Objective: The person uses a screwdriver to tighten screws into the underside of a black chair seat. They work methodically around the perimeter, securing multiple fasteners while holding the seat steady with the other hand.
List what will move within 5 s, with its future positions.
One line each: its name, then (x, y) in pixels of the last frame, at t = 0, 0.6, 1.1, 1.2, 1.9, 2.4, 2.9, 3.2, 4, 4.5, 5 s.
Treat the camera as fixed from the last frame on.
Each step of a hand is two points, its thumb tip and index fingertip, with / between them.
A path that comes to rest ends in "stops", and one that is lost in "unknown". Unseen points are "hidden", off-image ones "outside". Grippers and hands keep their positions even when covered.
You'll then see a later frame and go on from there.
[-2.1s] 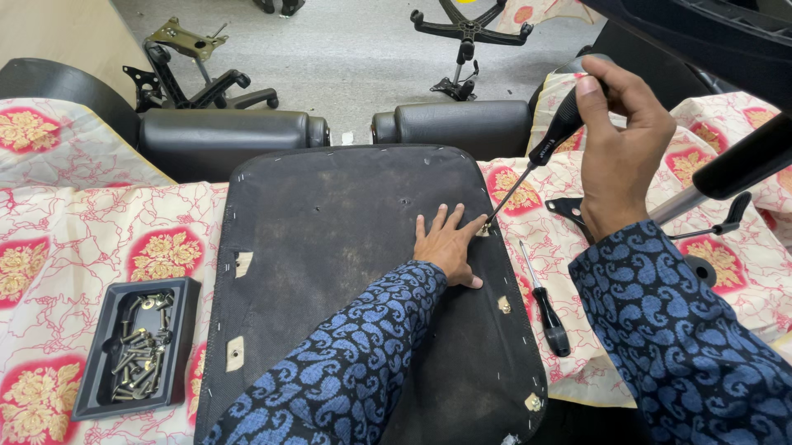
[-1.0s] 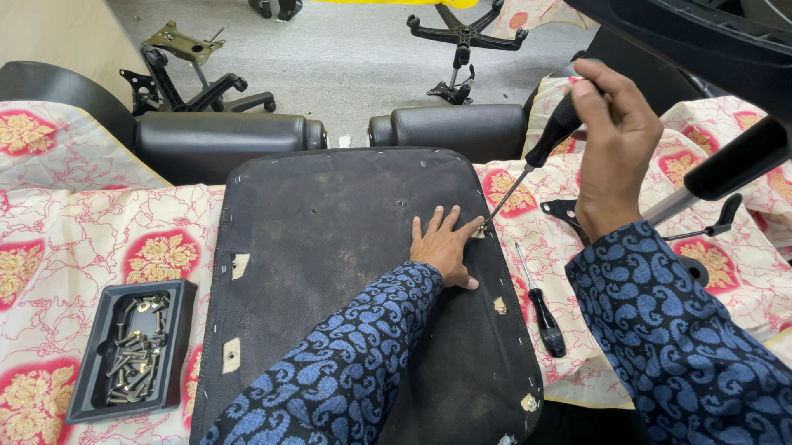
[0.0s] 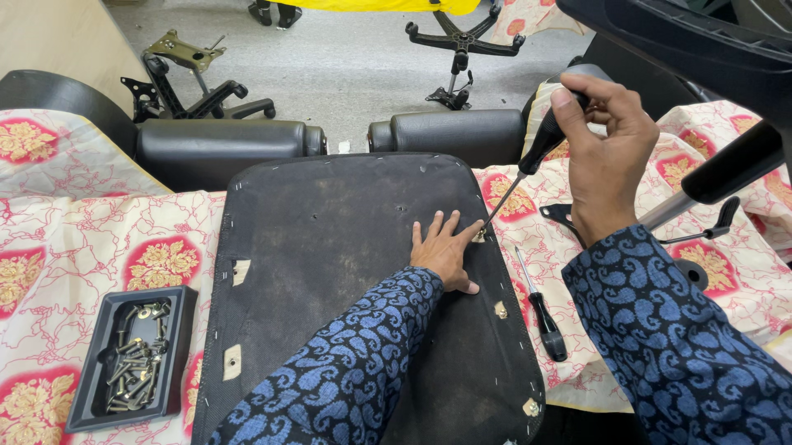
right hand: (556, 94)/(564, 81) (583, 105)/(569, 82) (586, 103)/(571, 79) (566, 93)/(568, 80) (578, 94)/(576, 68) (585, 108)/(569, 88) (587, 106)/(569, 85) (580, 92)/(575, 66) (562, 90)/(564, 63) (570, 94)/(571, 71) (588, 98)/(572, 76)

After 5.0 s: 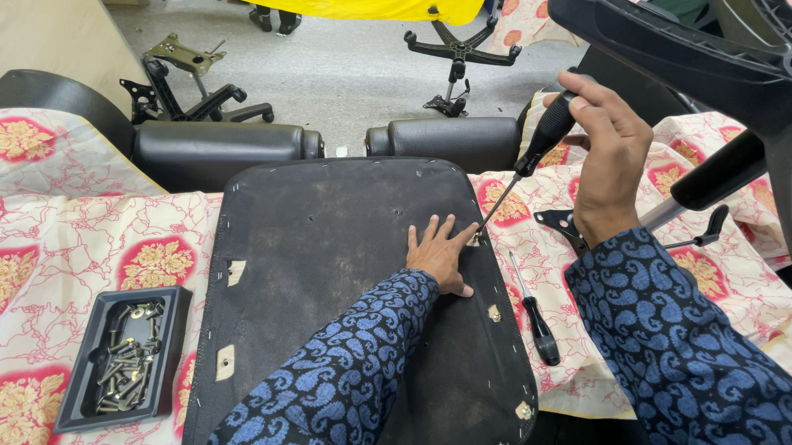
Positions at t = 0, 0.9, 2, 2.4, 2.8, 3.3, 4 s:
long black-handled screwdriver: (528, 162) (548, 171) (518, 308) stops
small metal screw: (475, 237) (476, 242) (474, 241) (472, 237) (472, 238) (467, 233) (361, 277)
left hand: (469, 297)/(475, 224) (469, 300)/(476, 229) (469, 302)/(473, 237) (468, 299)/(470, 231) (470, 299)/(463, 228) (469, 297)/(460, 228) (370, 285)/(365, 277)
right hand: (580, 110)/(564, 89) (564, 148)/(588, 135) (474, 236)/(485, 224) (471, 229)/(473, 226) (473, 236)/(480, 234) (467, 233)/(470, 228) (358, 267)/(366, 264)

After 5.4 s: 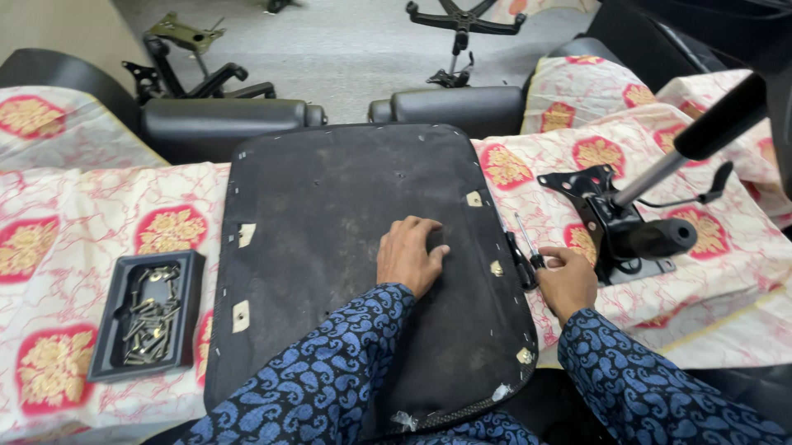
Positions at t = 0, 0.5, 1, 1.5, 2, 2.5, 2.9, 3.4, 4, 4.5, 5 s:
shorter black-handled screwdriver: (536, 260) (562, 243) (571, 244) (567, 249) (556, 243) (550, 242) (547, 247) (551, 246) (553, 244) (543, 244) (540, 237)
left hand: (445, 249)/(437, 227) (501, 310)/(499, 251) (501, 308)/(499, 261) (500, 307)/(501, 267) (499, 307)/(501, 264) (499, 307)/(500, 264) (499, 306)/(501, 265) (499, 308)/(503, 264) (497, 305)/(501, 262) (498, 305)/(499, 263) (503, 298)/(499, 261)
right hand: (542, 271)/(544, 250) (570, 257)/(592, 247) (601, 225)/(632, 202) (589, 222)/(619, 194) (570, 222)/(595, 194) (565, 221)/(592, 194) (567, 227)/(594, 199) (567, 225)/(595, 197) (561, 222)/(589, 194) (551, 230)/(565, 196) (554, 199)/(563, 181)

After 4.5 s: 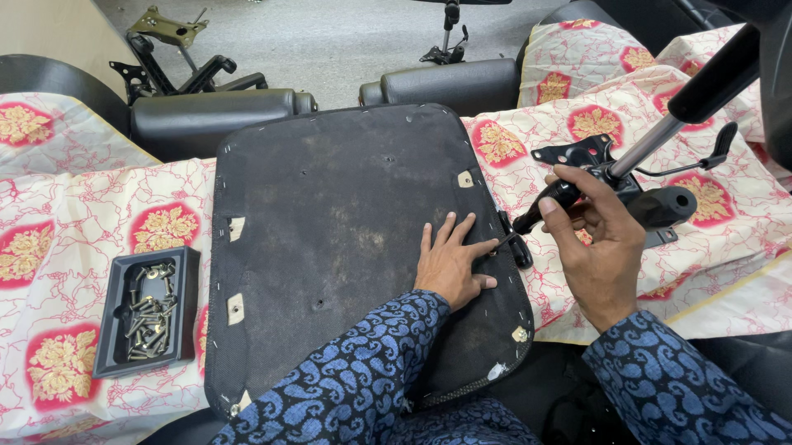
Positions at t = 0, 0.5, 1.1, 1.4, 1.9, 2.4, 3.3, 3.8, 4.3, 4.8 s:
shorter black-handled screwdriver: (530, 219) (526, 210) (533, 203) (535, 208) (536, 208) (529, 216) (521, 215) (526, 213) stops
left hand: (496, 288)/(496, 244) (500, 280)/(496, 242) (514, 284)/(497, 241) (514, 291)/(499, 240) (507, 306)/(499, 240) stops
right hand: (543, 205)/(556, 168) (544, 173)/(553, 153) (549, 166)/(543, 150) (545, 174)/(542, 157) (552, 165)/(556, 149) (543, 180)/(547, 157) (536, 180)/(534, 152) (547, 170)/(545, 143) (572, 171)/(561, 139) (571, 181)/(557, 162)

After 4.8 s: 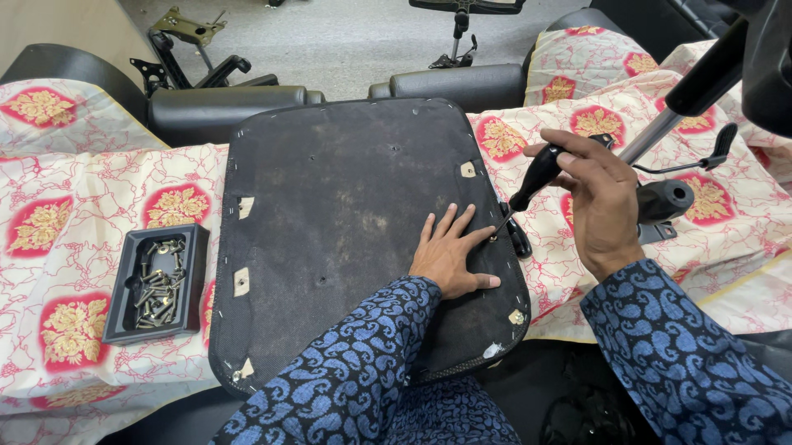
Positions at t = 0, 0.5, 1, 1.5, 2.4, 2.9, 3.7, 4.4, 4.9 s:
left hand: (498, 289)/(492, 230) (499, 291)/(490, 228) (490, 284)/(471, 233) (489, 282)/(469, 236) stops
right hand: (561, 163)/(549, 146) (578, 152)/(556, 140) (565, 152)/(560, 129) (572, 157)/(553, 142) (576, 156)/(562, 135) (576, 149)/(562, 135) (572, 144)/(578, 121) (582, 153)/(571, 132) (569, 144)/(556, 136)

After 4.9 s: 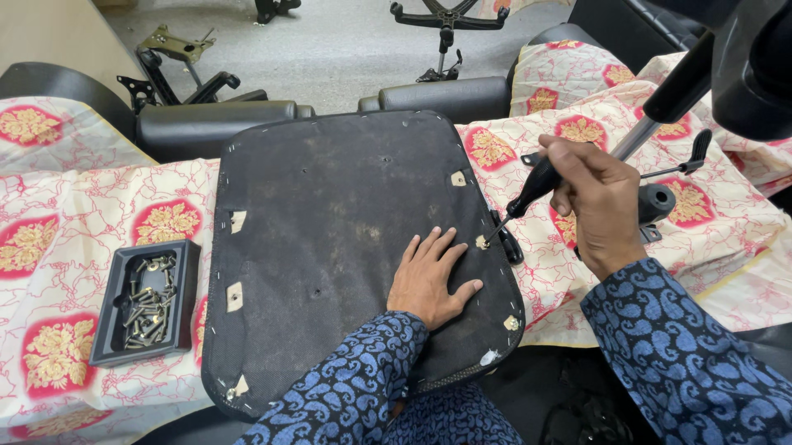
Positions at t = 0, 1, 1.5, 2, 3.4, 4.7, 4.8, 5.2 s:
shorter black-handled screwdriver: (521, 203) (515, 195) (512, 196) (505, 197) (511, 188) (522, 190) stops
left hand: (479, 286)/(462, 244) (479, 283)/(462, 242) (501, 284)/(477, 231) stops
right hand: (557, 150)/(545, 142) (540, 147)/(541, 124) (549, 147)/(537, 123) (528, 141)/(526, 134) (530, 154)/(527, 128) (546, 151)/(544, 134) (549, 150)/(545, 127) (541, 151)/(540, 129)

